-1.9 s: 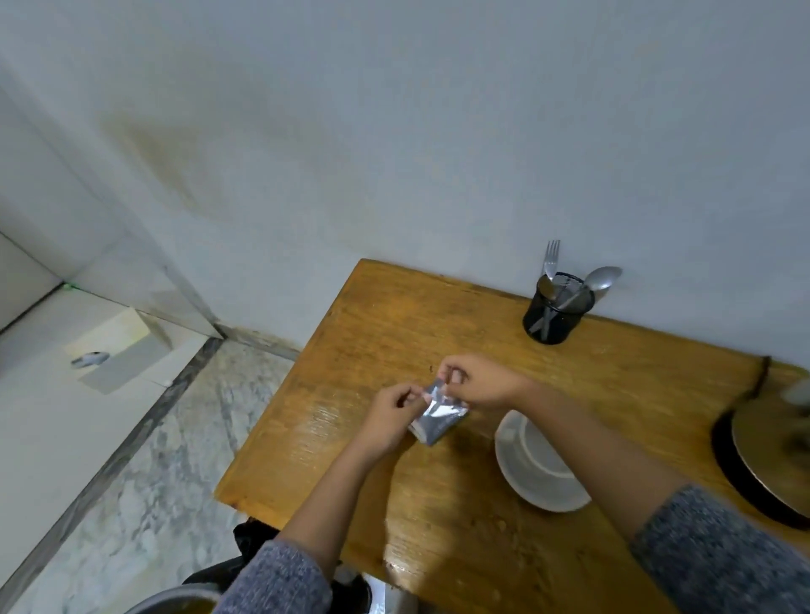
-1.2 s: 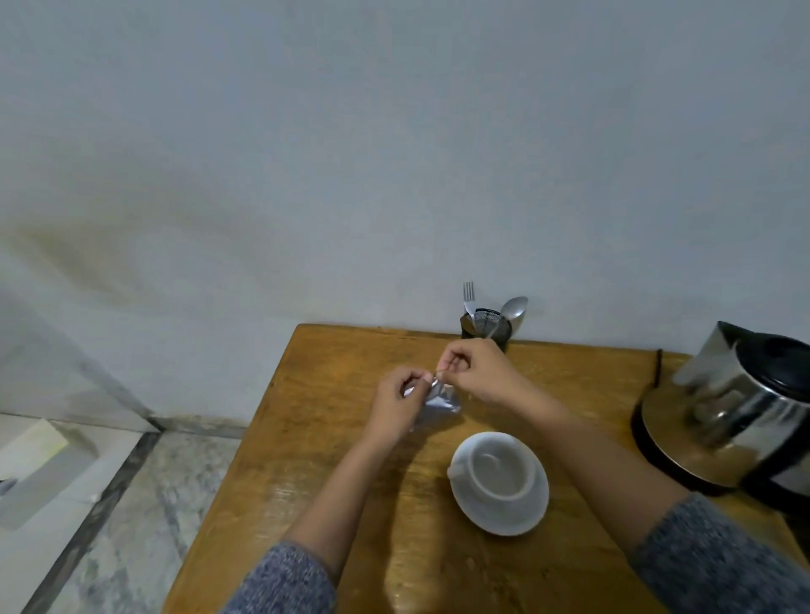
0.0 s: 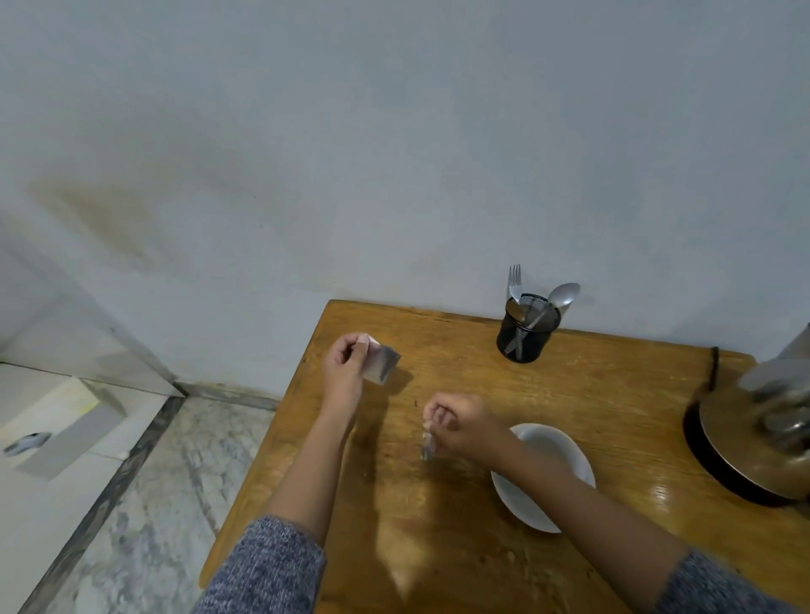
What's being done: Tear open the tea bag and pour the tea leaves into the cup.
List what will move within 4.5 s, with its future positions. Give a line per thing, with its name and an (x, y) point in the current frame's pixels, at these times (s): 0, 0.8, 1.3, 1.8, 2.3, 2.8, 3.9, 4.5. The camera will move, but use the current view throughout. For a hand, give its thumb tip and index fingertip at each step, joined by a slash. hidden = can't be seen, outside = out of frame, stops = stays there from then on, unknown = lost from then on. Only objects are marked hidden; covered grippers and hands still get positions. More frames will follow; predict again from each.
silver foil tea sachet: (378, 361) (430, 397) (568, 405) (568, 444) (549, 440) (542, 442) (537, 435) (422, 469)
narrow foil strip: (427, 443) (418, 489) stops
left hand: (367, 339)/(375, 343) (420, 374)/(427, 372) (546, 402)/(549, 401) (562, 428)/(571, 424) (539, 434)/(542, 435) (536, 441)/(538, 439) (524, 435)/(526, 434) (403, 474)/(415, 484)
right hand: (430, 420)/(423, 425) (424, 431)/(431, 415) (580, 417)/(582, 421) (587, 441)/(593, 446) (567, 441)/(572, 446) (561, 442)/(586, 453) (549, 436)/(569, 447) (431, 470)/(441, 459)

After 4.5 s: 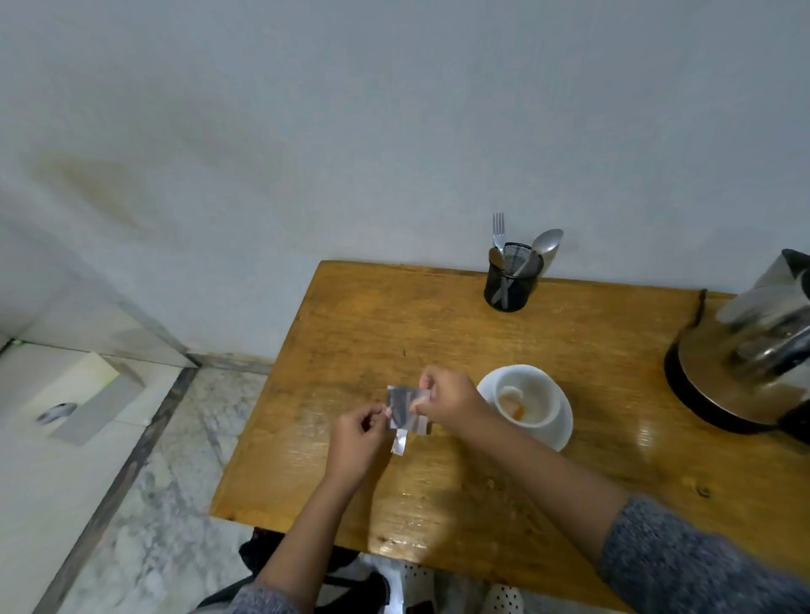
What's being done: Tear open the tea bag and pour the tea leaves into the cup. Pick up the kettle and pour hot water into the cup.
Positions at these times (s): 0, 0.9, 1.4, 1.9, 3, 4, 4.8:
silver foil tea sachet: (408, 409) (399, 442) stops
steel electric kettle with black handle: (749, 352) (749, 352) (749, 352) (775, 347) (740, 327) (658, 411) (664, 416)
left hand: (388, 412)/(398, 420) (380, 451)/(385, 440) (481, 397)/(492, 393) (487, 396)/(498, 403) (492, 399)/(501, 396) stops
right hand: (414, 407)/(422, 396) (427, 429)/(413, 415) (701, 293)/(692, 269) outside outside (712, 328)/(740, 373) (712, 335)/(734, 378)

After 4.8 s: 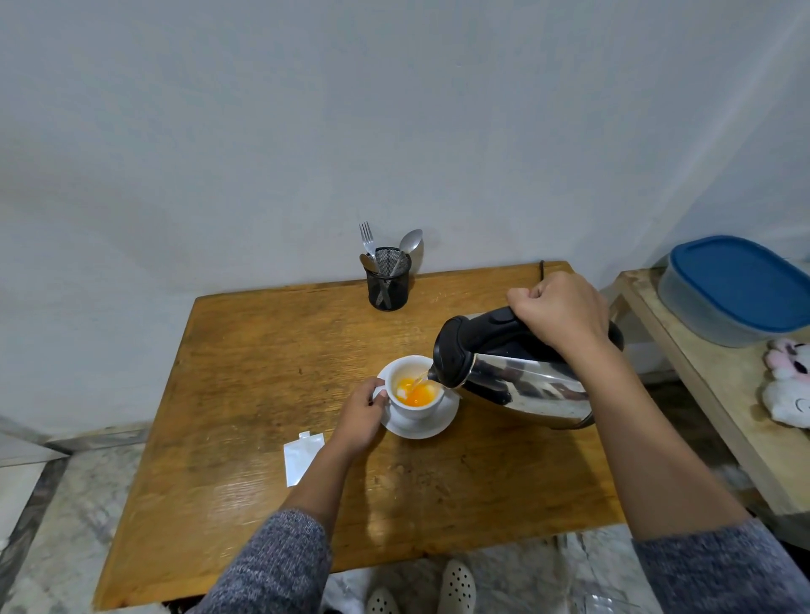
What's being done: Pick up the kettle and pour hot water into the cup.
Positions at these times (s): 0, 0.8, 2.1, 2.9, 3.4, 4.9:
steel electric kettle with black handle: (523, 367) (517, 364) (517, 363) (519, 366) (520, 367) (537, 350)
right hand: (524, 292)/(540, 320) (517, 290)/(536, 316) (517, 286)/(534, 313) (519, 288)/(536, 316) (521, 290)/(536, 316) (634, 288)/(622, 310)

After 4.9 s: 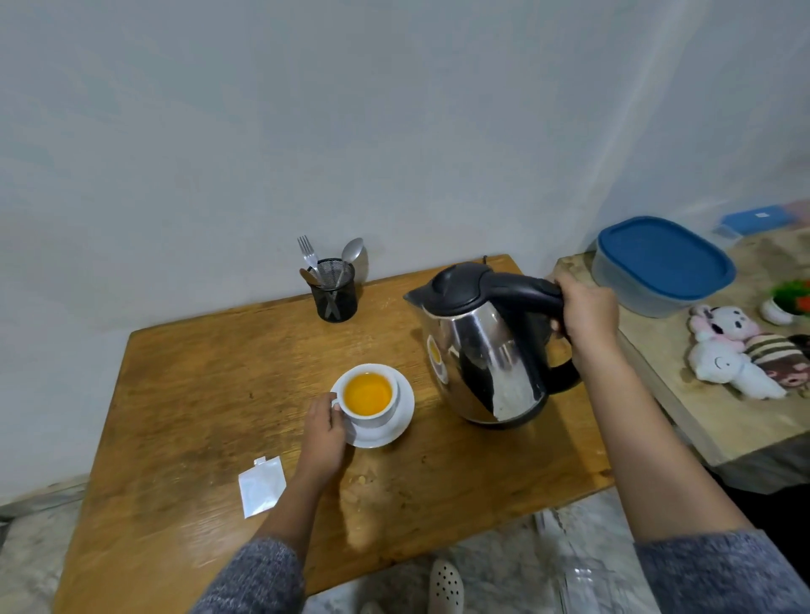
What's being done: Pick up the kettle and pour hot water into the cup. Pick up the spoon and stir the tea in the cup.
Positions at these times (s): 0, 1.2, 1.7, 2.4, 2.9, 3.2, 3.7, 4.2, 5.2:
steel electric kettle with black handle: (483, 343) (542, 261) (536, 271) (518, 280) (534, 283) (529, 283) (526, 283) (536, 283) (536, 283)
right hand: (553, 276)/(546, 298) (634, 247)/(624, 259) (623, 256)/(616, 267) (601, 246)/(598, 261) (623, 264)/(621, 276) (616, 263)/(613, 274) (620, 267)/(610, 276) (535, 225)/(527, 219) (334, 277)/(328, 288)

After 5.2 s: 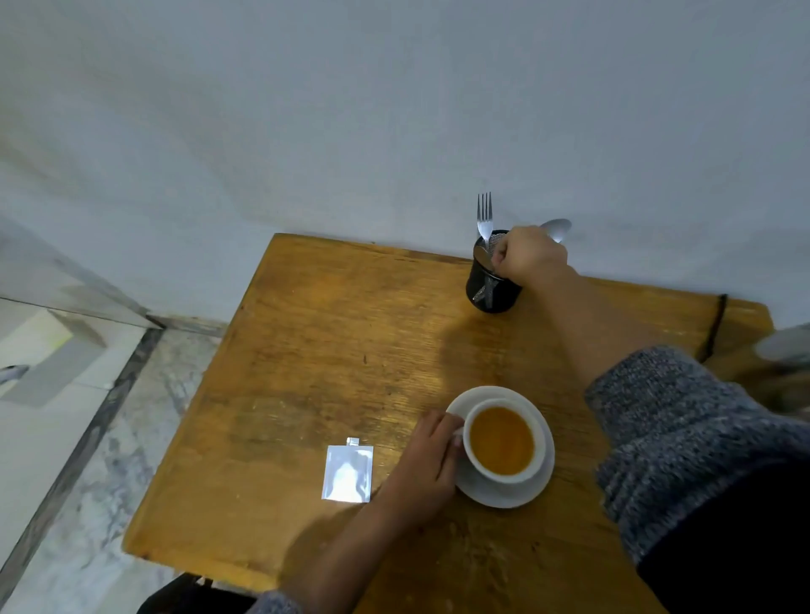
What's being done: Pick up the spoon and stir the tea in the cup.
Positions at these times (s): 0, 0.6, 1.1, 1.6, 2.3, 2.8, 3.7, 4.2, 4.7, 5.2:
metal spoon: (489, 266) (522, 294) (562, 465) (538, 453) (532, 461) (519, 449) (531, 451) (522, 453) (526, 461) (543, 453)
right hand: (510, 261)/(499, 275) (546, 300)/(539, 305) (582, 460)/(581, 474) (539, 431)/(530, 424) (522, 436)/(514, 434) (517, 425)/(507, 418) (525, 424)/(511, 416) (517, 427)/(506, 416) (519, 434)/(510, 432) (538, 426)/(526, 418)

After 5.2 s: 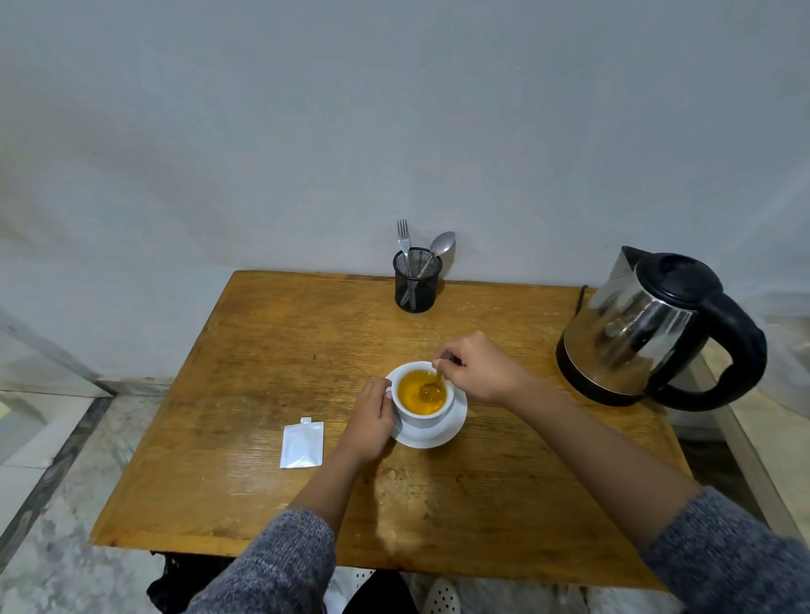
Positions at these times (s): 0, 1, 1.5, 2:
metal spoon: (439, 373) (440, 368) (450, 357) (483, 336)
right hand: (435, 357)/(430, 359) (440, 362)/(432, 362) (463, 351)/(452, 354) (517, 324)/(508, 323)

